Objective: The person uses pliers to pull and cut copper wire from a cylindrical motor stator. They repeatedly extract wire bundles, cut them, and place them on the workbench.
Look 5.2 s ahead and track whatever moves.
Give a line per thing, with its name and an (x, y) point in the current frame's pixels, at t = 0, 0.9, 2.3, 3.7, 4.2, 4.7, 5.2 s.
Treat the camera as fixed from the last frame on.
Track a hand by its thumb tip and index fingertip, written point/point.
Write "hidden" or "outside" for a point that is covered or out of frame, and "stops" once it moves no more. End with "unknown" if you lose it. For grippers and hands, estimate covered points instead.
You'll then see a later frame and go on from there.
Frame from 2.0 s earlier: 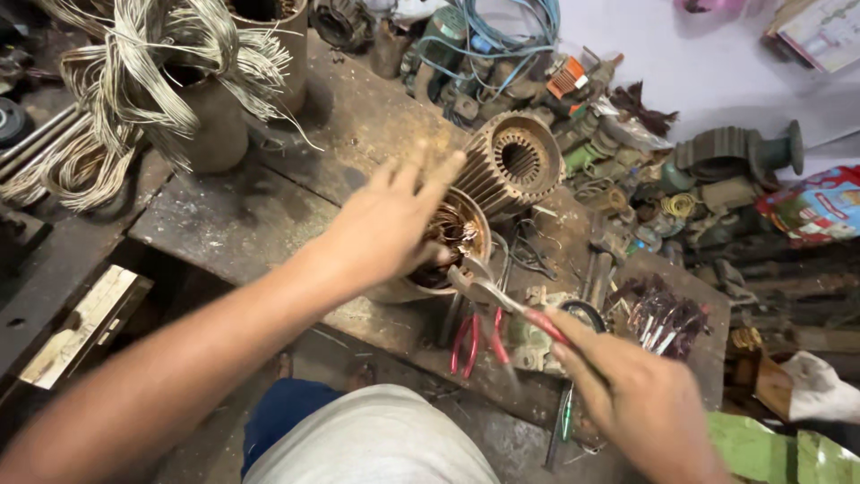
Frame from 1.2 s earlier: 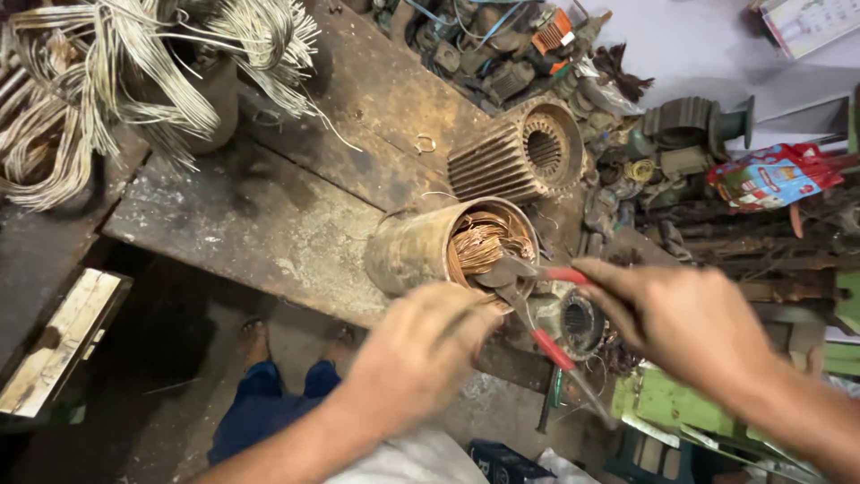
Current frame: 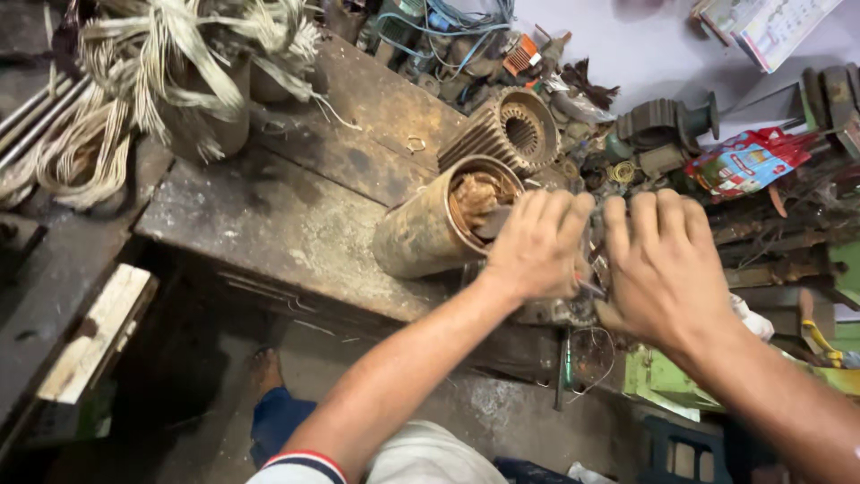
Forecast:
smooth cylindrical motor stator with copper windings: (437, 222) (437, 222) (455, 214) (455, 181) (393, 192) (446, 300) (473, 267)
red-handled cutting pliers: (500, 222) (498, 219) (499, 248) (477, 284) stops
bundle of copper wire: (473, 199) (473, 199) (473, 199) (520, 111) (418, 146) (426, 171) (433, 196)
left hand: (574, 253)/(585, 196) (585, 220)/(589, 199) (476, 222)/(469, 144) (518, 149)/(518, 127) (486, 192)/(477, 179) (429, 177)/(396, 205) (488, 193)/(487, 166)
right hand: (609, 291)/(621, 198) (599, 231)/(623, 193) (515, 299)/(504, 310) (461, 266)/(440, 264) (456, 229)/(421, 220) (548, 316)/(519, 307) (541, 203)/(514, 193)

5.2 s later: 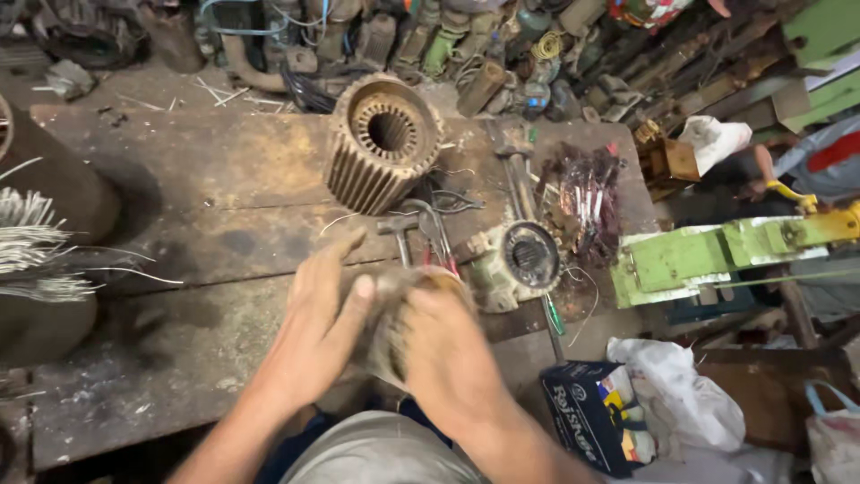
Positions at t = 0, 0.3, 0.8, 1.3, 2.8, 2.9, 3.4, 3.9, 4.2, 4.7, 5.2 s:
smooth cylindrical motor stator with copper windings: (400, 323) (328, 307) (328, 307) (328, 307) (328, 307) (328, 307) (324, 304) (327, 309) (330, 311) (325, 328) (325, 328)
dark metal pliers: (454, 202) (454, 202) (454, 202) (454, 202) (460, 232) (461, 255) (408, 349) (396, 352) (394, 358) (368, 305) (320, 354)
bundle of copper wire: (313, 302) (327, 315) stops
short strand of wire: hidden hidden hidden hidden (376, 408) (376, 408) (364, 397) (358, 406) (355, 406) (273, 366) (267, 363)
left hand: (358, 293)/(348, 243) (281, 228)/(219, 166) (281, 312)/(237, 257) (361, 405)/(362, 389) outside/(310, 451) (366, 479)/(330, 427) (349, 405)/(344, 380) (356, 408)/(347, 381) (348, 404)/(337, 383) (165, 414)/(211, 387) (198, 412)/(249, 382)
right hand: (416, 286)/(388, 268) (474, 326)/(425, 300) (444, 294)/(454, 261) (442, 290)/(454, 257) (465, 230)/(460, 206) (474, 260)/(460, 252) (451, 342)/(410, 298) (439, 332)/(398, 288) (439, 337)/(428, 320) (412, 291)/(383, 274) (350, 323)/(331, 308)

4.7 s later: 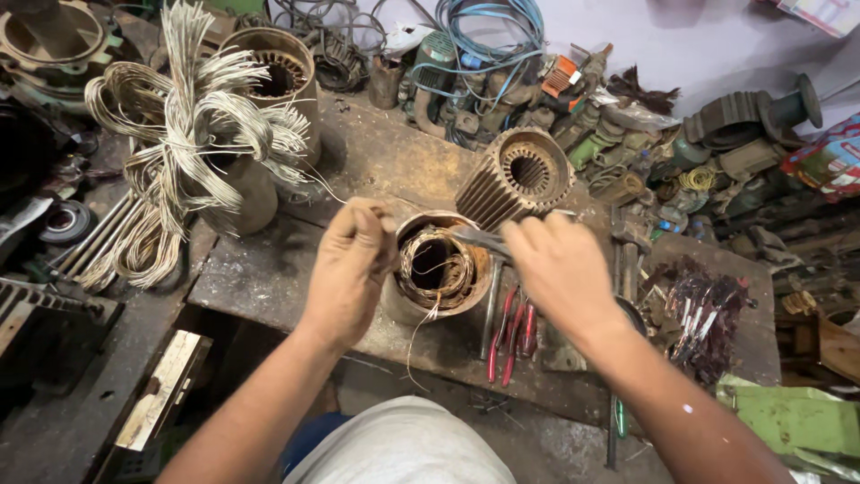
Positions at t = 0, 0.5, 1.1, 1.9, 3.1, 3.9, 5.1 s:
dark metal pliers: (486, 241) (436, 263) (505, 220) (437, 269) (539, 289) (533, 264) (533, 264)
long red-handled screwdriver: (529, 320) (529, 320) (529, 320) hidden hidden (559, 329) (535, 342)
short strand of wire: (427, 218) (427, 212) (435, 200) (438, 211) hidden (308, 219) (308, 219)
left hand: (360, 209)/(383, 216) (378, 215)/(405, 225) (373, 191)/(394, 211) (398, 216)/(421, 231) (346, 234)/(323, 203) (340, 267)/(335, 243) (466, 185)/(454, 179)
right hand: (520, 253)/(507, 226) (463, 255)/(456, 237) (524, 231)/(528, 220) (465, 265)/(468, 255) (510, 327)/(530, 301) (575, 350)/(563, 338) (603, 408)/(584, 355)

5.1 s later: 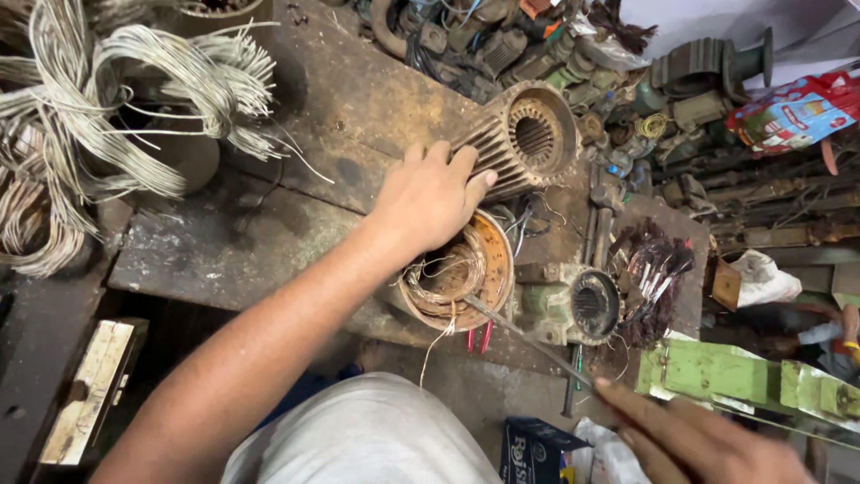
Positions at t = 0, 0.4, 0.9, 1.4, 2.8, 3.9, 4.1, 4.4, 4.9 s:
smooth cylindrical motor stator with copper windings: (451, 273) (454, 270) (451, 268) (455, 266) (462, 294) (449, 270) (454, 267) (452, 266) (442, 268)
red-handled cutting pliers: (478, 336) (478, 336) (478, 336) (478, 336) (478, 336) (478, 294) (484, 301) (581, 358) (526, 352)
long red-handled screwdriver: (551, 356) (530, 364) (528, 362) hidden (521, 268) stops
left hand: (488, 177)/(467, 161) (483, 172)/(468, 145) (480, 167)/(462, 153) (492, 164)/(475, 158) (522, 221)/(480, 205) (475, 284)/(465, 259) (478, 276)/(461, 258) (473, 265)/(452, 271) (464, 275)/(444, 287)
right hand: (625, 436)/(609, 382) (572, 444)/(572, 406) (561, 430)/(555, 373) (475, 367)/(478, 362) (486, 316)/(491, 300) (473, 320)/(479, 318) (496, 330)/(500, 334) (570, 422)/(567, 358) (592, 407)/(509, 328)

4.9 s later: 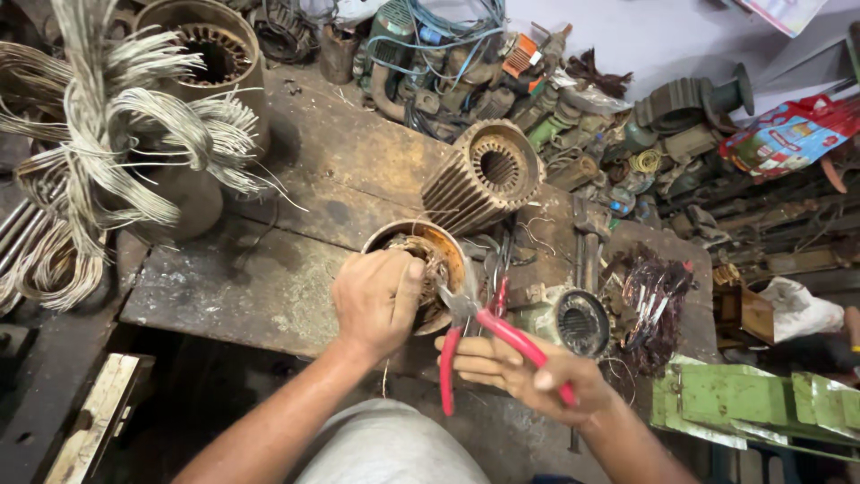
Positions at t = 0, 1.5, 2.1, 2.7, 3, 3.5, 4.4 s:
red-handled cutting pliers: (476, 327) (457, 337) (475, 334) (481, 306) (471, 301) (498, 330) (481, 311)
bundle of copper wire: (421, 266) (421, 269) (422, 272) (409, 267) (401, 271) (417, 268) (410, 267)
left hand: (419, 264)/(408, 282) (423, 298)/(391, 310) (445, 290)/(428, 306) (572, 368)/(549, 346) (544, 395)/(535, 363) (573, 400)/(561, 357) (499, 399)/(514, 371)
right hand: (546, 379)/(473, 319) (451, 391)/(442, 374) (497, 369)/(441, 345) (480, 338)/(439, 322) (463, 353)/(430, 339) (524, 345)/(476, 331) (443, 341)/(427, 324)

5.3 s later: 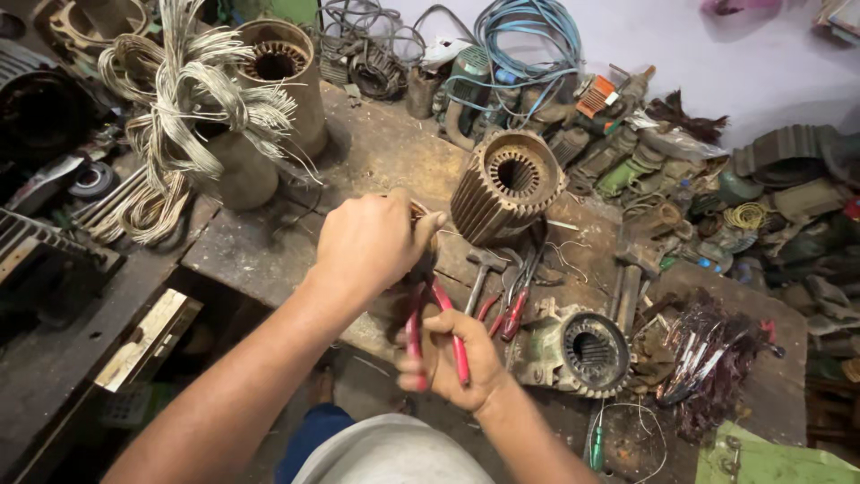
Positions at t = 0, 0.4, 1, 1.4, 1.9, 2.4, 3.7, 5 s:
red-handled cutting pliers: (431, 309) (420, 298) (444, 324) (455, 340) (480, 331) (501, 313) (473, 335) (420, 284)
bundle of copper wire: (399, 260) (393, 260) (398, 269) (400, 265) (400, 139) (357, 125) (425, 180) (386, 167)
left hand: (444, 217)/(402, 227) (414, 223)/(387, 237) (421, 228)/(394, 248) (421, 216)/(404, 243) (324, 180)/(359, 229) (357, 168)/(353, 188) (379, 176)/(396, 205) (281, 146)/(276, 93)
right hand: (437, 318)/(406, 319) (414, 344)/(413, 320) (450, 359)/(424, 327) (470, 384)/(432, 343) (469, 382)/(457, 330) (492, 332)/(483, 316) (468, 361)/(465, 339) (419, 315)/(423, 295)

